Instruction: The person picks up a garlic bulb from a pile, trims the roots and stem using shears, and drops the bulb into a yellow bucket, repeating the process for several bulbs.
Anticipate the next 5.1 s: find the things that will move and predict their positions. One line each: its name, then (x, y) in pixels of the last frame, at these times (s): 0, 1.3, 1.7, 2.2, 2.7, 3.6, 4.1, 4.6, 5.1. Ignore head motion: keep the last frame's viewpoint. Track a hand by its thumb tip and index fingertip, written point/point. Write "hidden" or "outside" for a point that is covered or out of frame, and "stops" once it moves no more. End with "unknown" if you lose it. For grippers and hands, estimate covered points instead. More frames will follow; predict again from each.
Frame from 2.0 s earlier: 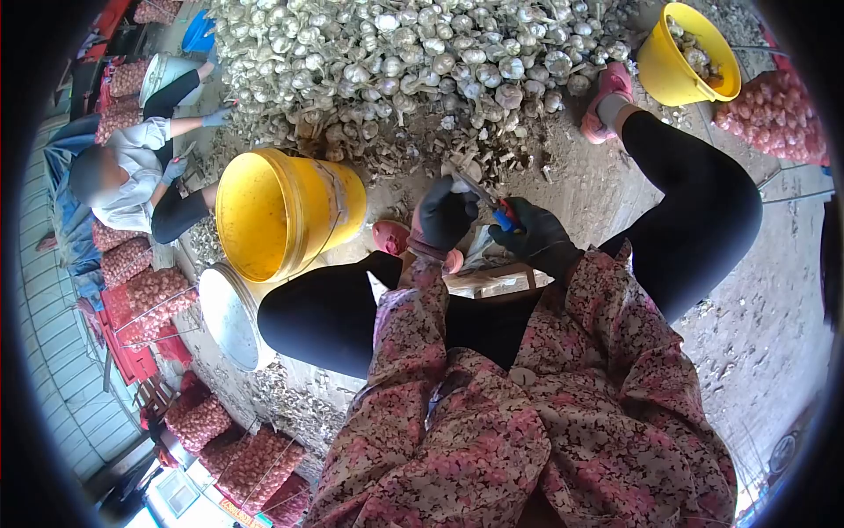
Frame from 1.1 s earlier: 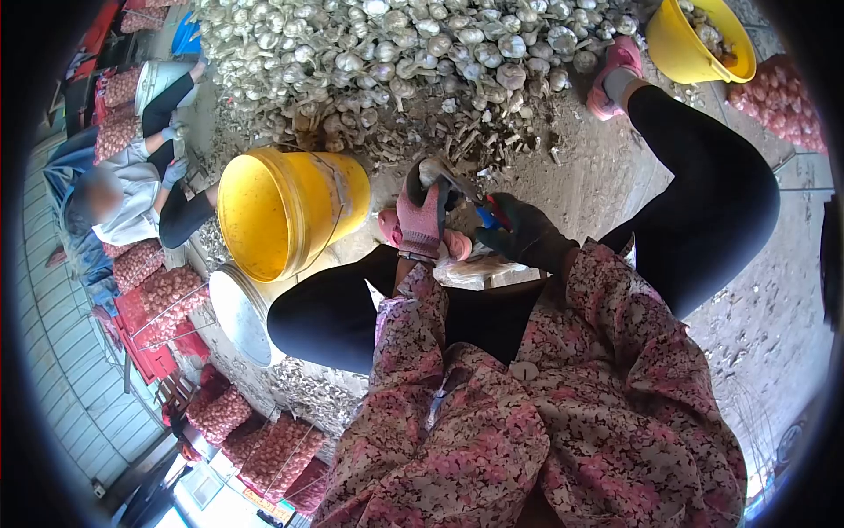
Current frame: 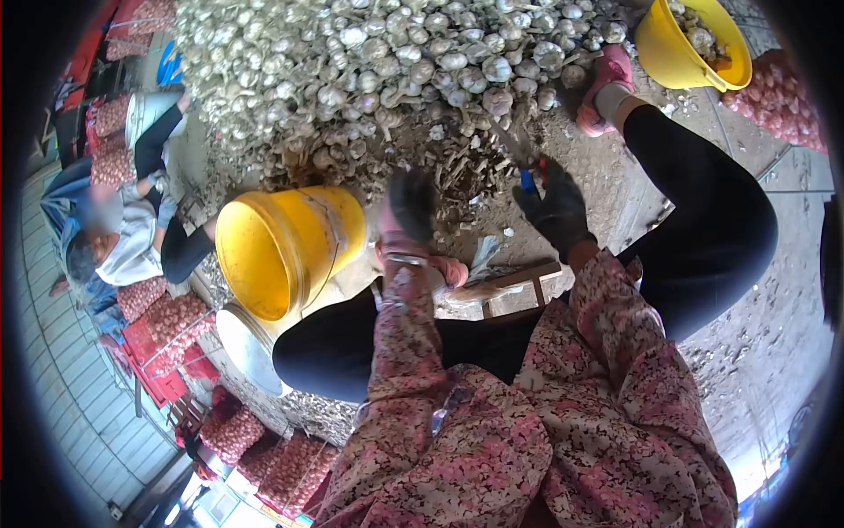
shears with blue and red handles: (521, 164) (496, 218) (474, 238) (490, 246) (517, 211) (483, 213) (483, 228) (477, 226) (495, 226)
garlic bulb: hidden (394, 212) (425, 223) (438, 235) (286, 266) hidden hidden hidden hidden
garlic bulb: hidden hidden hidden hidden hidden (440, 202) (420, 214) (430, 209) (439, 226)
left hand: (395, 181)/(402, 174) (390, 231)/(398, 209) (446, 238)/(419, 205) (460, 252)/(436, 229) (303, 274)/(305, 245) (416, 190)/(457, 191) (435, 229)/(394, 197) (452, 226)/(407, 197) (450, 237)/(437, 208)
right hand: (516, 190)/(540, 162) (483, 241)/(494, 214) (497, 264)/(499, 209) (506, 260)/(508, 234) (516, 238)/(532, 225) (489, 235)/(500, 214) (485, 252)/(493, 216) (495, 252)/(501, 203) (499, 232)/(508, 217)

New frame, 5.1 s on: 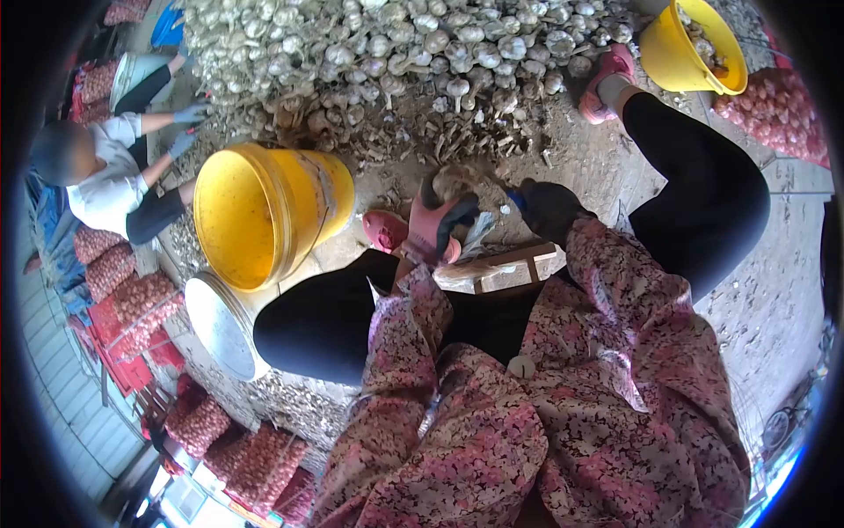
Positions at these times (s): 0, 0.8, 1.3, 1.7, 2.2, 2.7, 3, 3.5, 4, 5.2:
shears with blue and red handles: (506, 190) (503, 208) (503, 209) (500, 210) (487, 198) (530, 131) (523, 124) (521, 168) (489, 193) (529, 161)
garlic bulb: (452, 183) (459, 190) (453, 209) (420, 193) (446, 200) hidden hidden hidden hidden hidden
garlic bulb: hidden hidden hidden hidden hidden hidden hidden (443, 159) (441, 183) hidden
left hand: (465, 194)/(450, 166) (479, 214)/(437, 172) (460, 227)/(453, 206) (443, 209)/(425, 184) (465, 225)/(438, 177) (333, 162)/(293, 152) (460, 153)/(465, 160) (430, 153)/(453, 152) (458, 199)/(431, 163) (439, 95)/(441, 96)
right hand: (512, 196)/(520, 183) (513, 230)/(518, 194) (514, 221)/(520, 211) (502, 230)/(510, 209) (484, 223)/(490, 201) (525, 142)/(543, 134) (520, 139)/(533, 134) (511, 194)/(518, 186) (506, 219)/(511, 168) (514, 171)/(514, 187)

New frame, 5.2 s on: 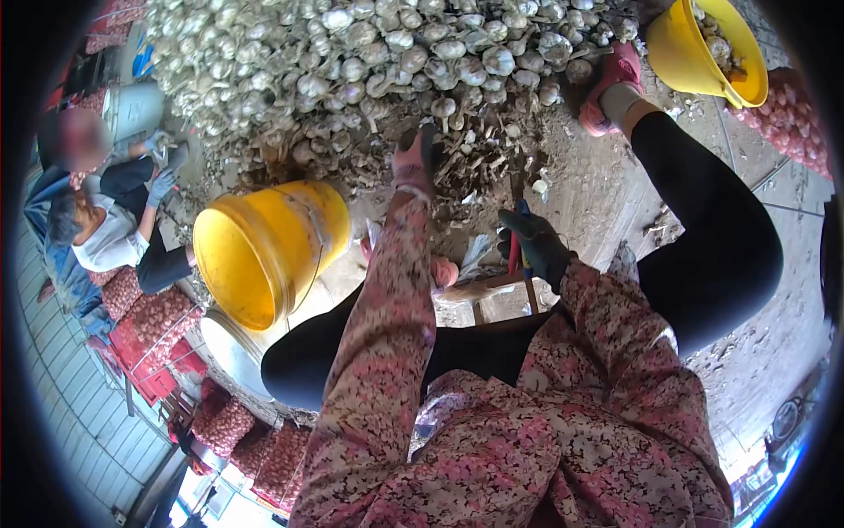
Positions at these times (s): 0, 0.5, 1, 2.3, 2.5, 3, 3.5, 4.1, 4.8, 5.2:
shears with blue and red handles: (518, 198) (516, 184) (483, 215) (494, 229) (503, 222) (486, 245) (424, 151) (444, 223) (499, 236) (458, 151)
garlic bulb: (443, 107) (429, 122) (366, 158) (445, 232) (410, 239) (433, 225) (242, 264) hidden hidden hidden
garlic bulb: hidden hidden hidden hidden hidden hidden hidden (406, 210) (307, 254) hidden
left hand: (419, 127)/(422, 126) (437, 125)/(433, 120) (373, 157)/(369, 148) (454, 249)/(439, 222) (425, 261)/(418, 235) (418, 237)/(432, 225) (301, 257)/(311, 237) (381, 196)/(405, 203) (322, 255)/(312, 235) (333, 232)/(347, 221)
right hand: (501, 213)/(503, 224) (504, 204)/(519, 188) (483, 232)/(499, 200) (502, 242)/(510, 228) (498, 251)/(508, 234) (476, 271)/(483, 260) (426, 163)/(441, 145) (440, 243)/(455, 223) (502, 255)/(509, 242) (440, 152)/(449, 165)

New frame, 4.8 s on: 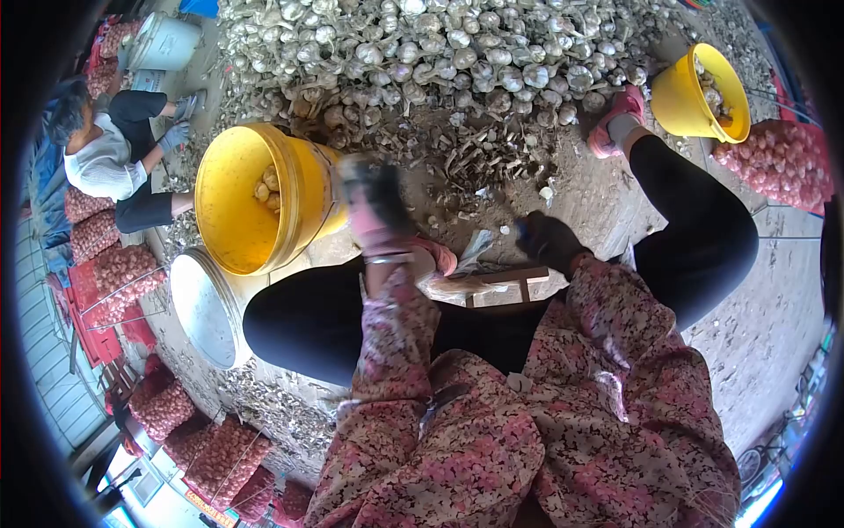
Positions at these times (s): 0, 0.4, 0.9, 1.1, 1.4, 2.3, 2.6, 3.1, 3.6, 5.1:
shears with blue and red handles: (514, 219) (485, 143) (492, 188) (487, 204) (508, 199) (509, 217) (529, 193) (534, 124) (609, 136) (531, 194)
garlic bulb: hidden hidden (440, 154) (467, 187) (454, 183) (467, 205) (314, 183) hidden hidden hidden
garlic bulb: hidden hidden hidden hidden hidden hidden hidden hidden (495, 55) (466, 182)
left hand: (369, 174)/(361, 156) (366, 175)/(385, 165) (428, 155)/(446, 163) (443, 160)/(469, 180) (440, 173)/(448, 171) (476, 217)/(463, 190) (327, 207)/(337, 178) (438, 173)/(442, 167) (510, 60)/(476, 58) (474, 198)/(467, 180)
right hand: (514, 237)/(521, 227) (468, 141)/(473, 155) (482, 202)/(494, 201) (482, 227)/(491, 213) (496, 225)/(504, 217) (515, 233)/(523, 215) (523, 212)/(536, 205) (520, 139)/(532, 148) (591, 147)/(586, 142) (529, 208)/(536, 207)

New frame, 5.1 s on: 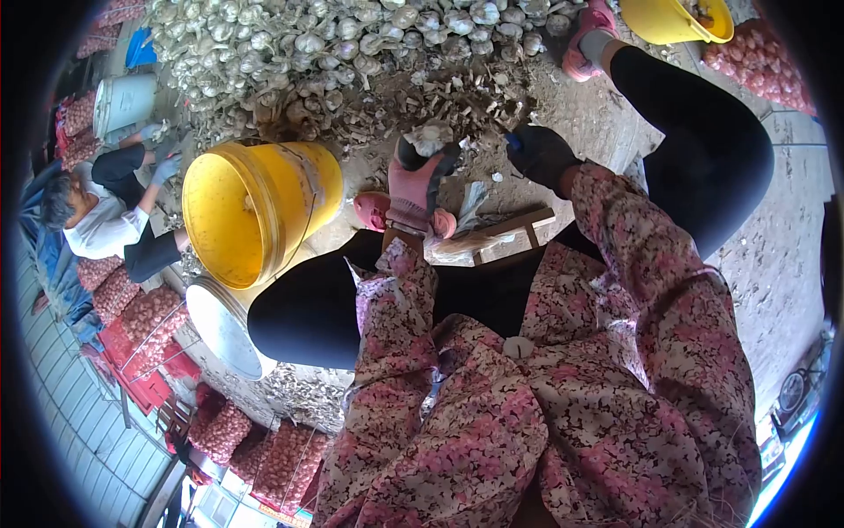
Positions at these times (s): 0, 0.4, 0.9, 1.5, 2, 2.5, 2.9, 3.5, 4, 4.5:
shears with blue and red handles: (506, 133) (489, 163) (475, 149) (436, 16) outside outside (494, 38) (495, 54) (473, 49) (471, 75)
garlic bulb: (429, 139) (424, 128) (324, 172) hidden hidden hidden hidden hidden hidden hidden
small wooden stool: (498, 230) (498, 230) (498, 230) (490, 230) (495, 194) (524, 160) stops
garlic bulb: hidden hidden hidden hidden hidden hidden (452, 42) (457, 52) (417, 63) (424, 93)
left hand: (441, 153)/(430, 137) (416, 141)/(426, 130) (307, 185)/(313, 160) (551, 236)/(550, 238) (570, 183)/(566, 194) (379, 52)/(418, 35) (410, 29)/(439, 16) (409, 38)/(457, 40) (433, 73)/(401, 49) (437, 102)/(410, 87)
right hand: (507, 149)/(516, 146) (479, 185)/(488, 163) (464, 182)/(466, 175) (454, 31)/(464, 4) outside outside (504, 57)/(500, 25) (502, 70)/(510, 54) (496, 60)/(478, 14) (504, 94)/(476, 53)

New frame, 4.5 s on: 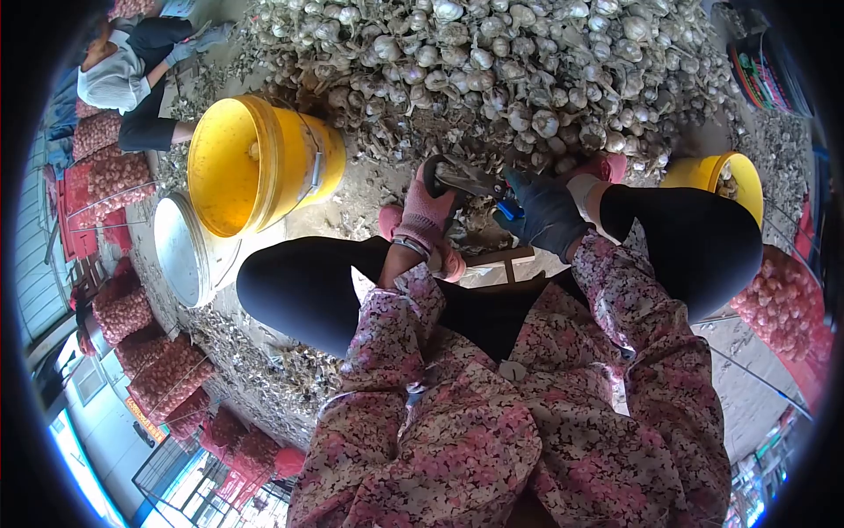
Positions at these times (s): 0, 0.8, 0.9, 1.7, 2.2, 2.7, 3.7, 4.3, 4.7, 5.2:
shears with blue and red handles: (493, 189) (506, 196) (511, 189) (549, 153) (507, 168) (510, 195) (514, 185) (572, 160) (593, 159) (525, 181)
garlic bulb: hidden hidden hidden hidden (473, 125) (471, 149) (465, 166) hidden hidden hidden
garlic bulb: hidden hidden hidden hidden (482, 163) (476, 189) (475, 203) hidden hidden hidden
garlic bulb: hidden hidden hidden hidden hidden hidden hidden hidden (545, 112) (466, 142)
left hand: (453, 189)/(440, 160) (465, 198)/(453, 173) (466, 182)/(457, 159) (495, 88)/(489, 100) (463, 133)/(489, 128) (471, 174)/(469, 132) (471, 190)/(468, 164) (467, 137)/(451, 111) (549, 133)/(537, 97) (476, 147)/(479, 137)
right hand: (507, 221)/(511, 172) (518, 212)/(524, 197) (515, 209)/(528, 199) (534, 162)/(541, 162) (511, 185)/(532, 152) (509, 223)/(526, 191) (521, 201)/(528, 190) (555, 171)/(549, 178) (576, 167)/(570, 169) (514, 201)/(518, 195)

